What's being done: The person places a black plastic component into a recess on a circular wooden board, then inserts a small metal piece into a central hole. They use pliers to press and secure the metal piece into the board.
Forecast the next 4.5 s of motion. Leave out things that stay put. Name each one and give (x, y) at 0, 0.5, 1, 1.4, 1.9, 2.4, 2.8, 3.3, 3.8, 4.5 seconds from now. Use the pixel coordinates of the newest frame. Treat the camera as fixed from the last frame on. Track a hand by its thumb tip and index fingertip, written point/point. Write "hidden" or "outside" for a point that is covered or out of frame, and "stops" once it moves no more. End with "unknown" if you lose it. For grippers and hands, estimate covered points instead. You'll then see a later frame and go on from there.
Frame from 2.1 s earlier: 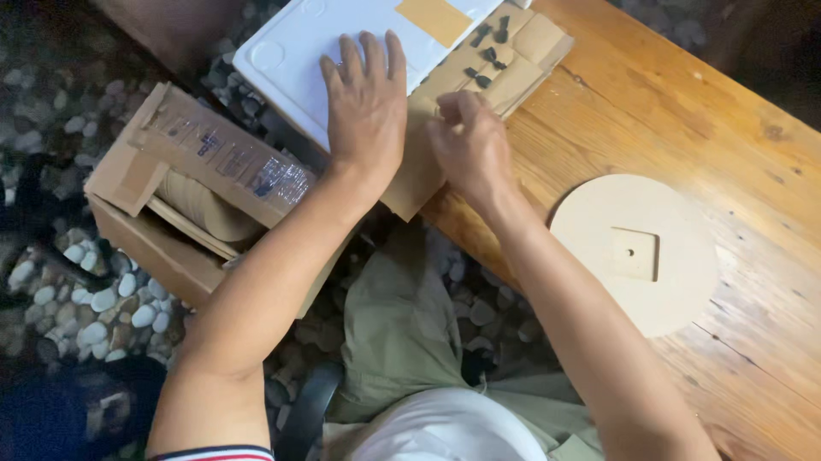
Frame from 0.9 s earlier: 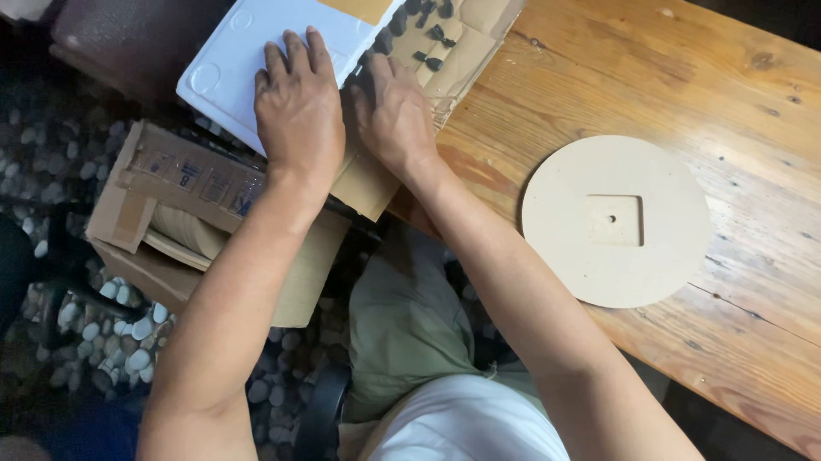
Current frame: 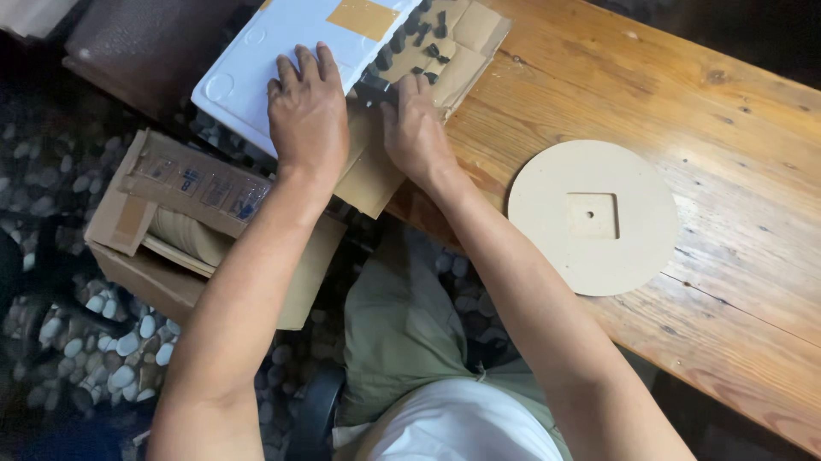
black plastic clock movement: (377, 92) (401, 88) (528, 127) (671, 140) (703, 144) (701, 141) (697, 143) (699, 149) (693, 156) (676, 162)
left hand: (323, 94)/(318, 45) (321, 97)/(320, 51) (385, 98)/(356, 34) (659, 146)/(674, 109) (712, 112)/(689, 135) (687, 110)/(703, 120) (683, 135)/(711, 97) (692, 153)/(720, 100) (689, 138)/(703, 115) (646, 92)/(602, 115)
right hand: (387, 104)/(395, 101) (409, 97)/(413, 90) (548, 137)/(541, 145) (697, 147)/(675, 139) (730, 155)/(697, 155) (710, 164)/(731, 124) (703, 177)/(745, 120) (710, 164)/(735, 128) (725, 156)/(730, 129) (718, 160)/(721, 136)

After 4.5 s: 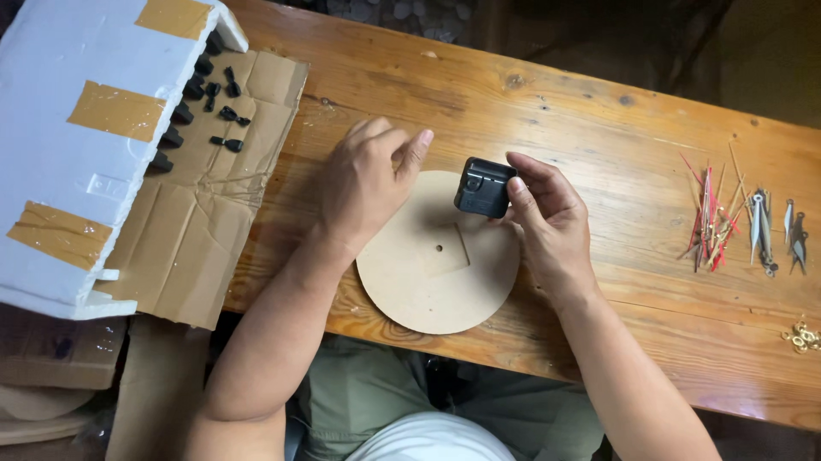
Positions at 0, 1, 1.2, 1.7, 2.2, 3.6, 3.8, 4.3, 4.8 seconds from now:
round wooden board: (439, 251) (439, 251) (439, 251) (460, 217) (458, 195) stops
black plastic clock movement: (485, 188) (490, 181) (496, 179) (526, 163) (578, 153) (567, 160) (545, 171) (473, 211) (471, 209)
left hand: (430, 136)/(406, 159) (439, 157)/(420, 173) (430, 141)/(426, 141) (437, 152)/(449, 127) (425, 136)/(455, 116) (424, 135)/(451, 121) stops
right hand: (515, 181)/(513, 155) (519, 178)/(523, 156) (526, 177)/(529, 157) (563, 168)/(570, 143) (615, 160)/(626, 135) (588, 176)/(609, 133) (566, 184)/(587, 142) (494, 222)/(505, 183) (489, 219)/(505, 184)

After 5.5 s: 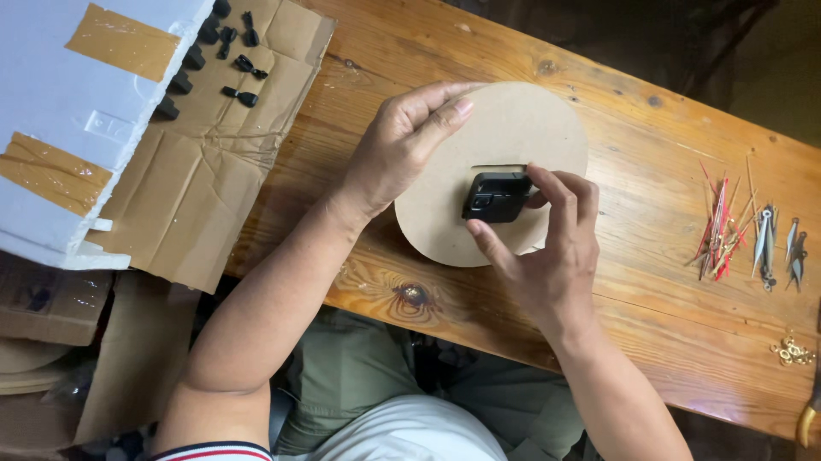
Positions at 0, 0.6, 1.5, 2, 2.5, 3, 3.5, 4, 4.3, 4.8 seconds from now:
round wooden board: (490, 175) (492, 176) (501, 178) (512, 183) (513, 191) (519, 201) (518, 204) (519, 202) (515, 200) (512, 202)
black plastic clock movement: (496, 197) (497, 195) (503, 200) (505, 207) (504, 215) (509, 224) stops
left hand: (469, 105)/(495, 92) (471, 108)/(497, 96) (476, 123)/(503, 106) (484, 138)/(507, 85) (489, 195)/(441, 153) (492, 208)/(433, 173) (489, 213)/(434, 169) (491, 206)/(441, 169) (480, 228)/(437, 156) (473, 234)/(426, 165)
right hand: (474, 220)/(531, 169) (469, 220)/(534, 161) (571, 199)/(632, 149) (545, 194)/(616, 140) (547, 196)/(607, 167) (545, 204)/(607, 182) (542, 210)/(603, 189) (547, 205)/(608, 182) (544, 226)/(611, 181) (532, 236)/(613, 176)

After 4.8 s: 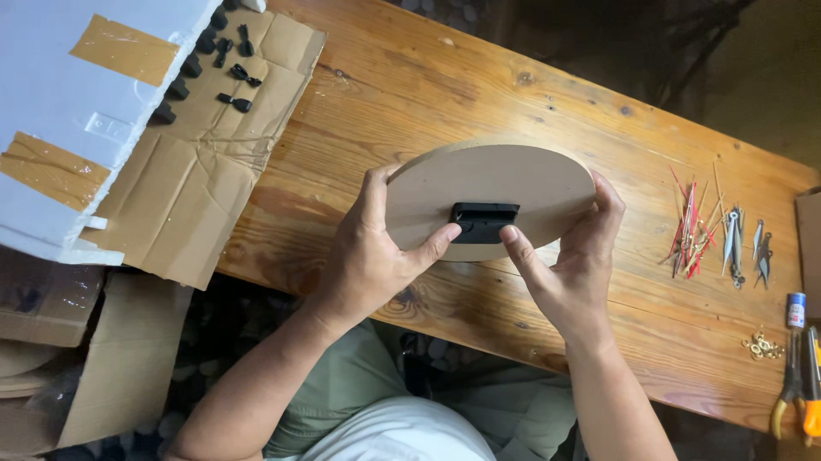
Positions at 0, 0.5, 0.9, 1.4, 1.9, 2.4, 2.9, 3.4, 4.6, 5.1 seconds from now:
round wooden board: (490, 200) (488, 200) (492, 202) (496, 206) (495, 210) (495, 214) (495, 220) (498, 228) (497, 267) (487, 228)
black plastic clock movement: (484, 223) (481, 225) (483, 228) (488, 231) (487, 234) (487, 237) (488, 243) (492, 250) hidden hidden
left hand: (454, 230)/(410, 166) (451, 243)/(400, 157) (453, 242)/(405, 173) (460, 252)/(416, 185) (455, 239)/(418, 192) (455, 239)/(412, 204) (468, 250)/(417, 207) (468, 246)/(415, 220) (401, 226)/(428, 190) (438, 234)/(440, 243)
right hand: (509, 232)/(581, 175) (506, 235)/(581, 172) (509, 236)/(580, 188) (513, 242)/(582, 197) (519, 241)/(585, 200) (517, 245)/(586, 205) (527, 246)/(583, 223) (526, 250)/(588, 230) (545, 293)/(544, 307) (595, 259)/(629, 221)

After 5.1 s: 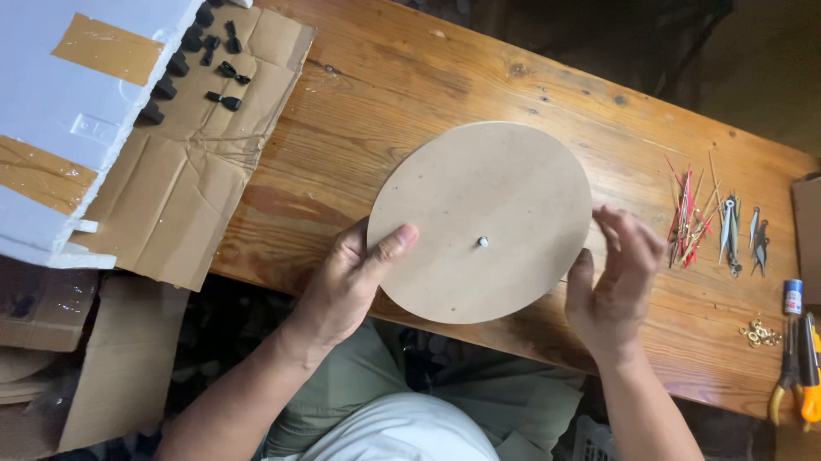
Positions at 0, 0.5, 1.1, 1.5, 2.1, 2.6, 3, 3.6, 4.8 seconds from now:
round wooden board: (480, 223) (493, 238) (516, 257) (528, 269) stops
left hand: (430, 230)/(433, 239) (451, 234)/(439, 247) (473, 236)/(447, 224) (496, 247)/(469, 190) (505, 248)/(512, 195) (516, 273)/(529, 256) (508, 283)/(524, 256) (522, 280)/(522, 258) (524, 277)/(534, 255)
right hand: (590, 252)/(623, 212) (532, 258)/(539, 235) (564, 248)/(597, 216) (572, 264)/(603, 236) (567, 259)/(606, 227) (550, 260)/(590, 227) (546, 262)/(588, 230) (548, 261)/(571, 231) (552, 278)/(545, 256)

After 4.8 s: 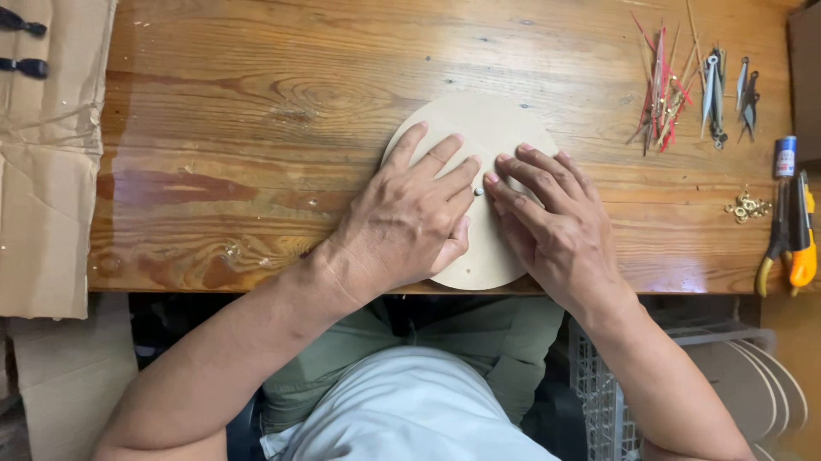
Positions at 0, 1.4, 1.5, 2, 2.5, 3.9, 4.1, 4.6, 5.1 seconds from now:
left hand: (465, 212)/(473, 183) (467, 181)/(457, 178) (465, 182)/(454, 180) (461, 188)/(445, 188) (455, 194)/(448, 184) (453, 215)/(446, 206) (459, 213)/(451, 206) (468, 217)/(456, 206) (465, 217)/(466, 188)
right hand: (500, 204)/(485, 181) (739, 183)/(752, 193) (741, 182)/(751, 188) (678, 165)/(696, 167) (488, 187)/(491, 183) (485, 193)/(493, 186) (487, 193)/(492, 184) (511, 188)/(509, 184) (760, 215)/(766, 213)

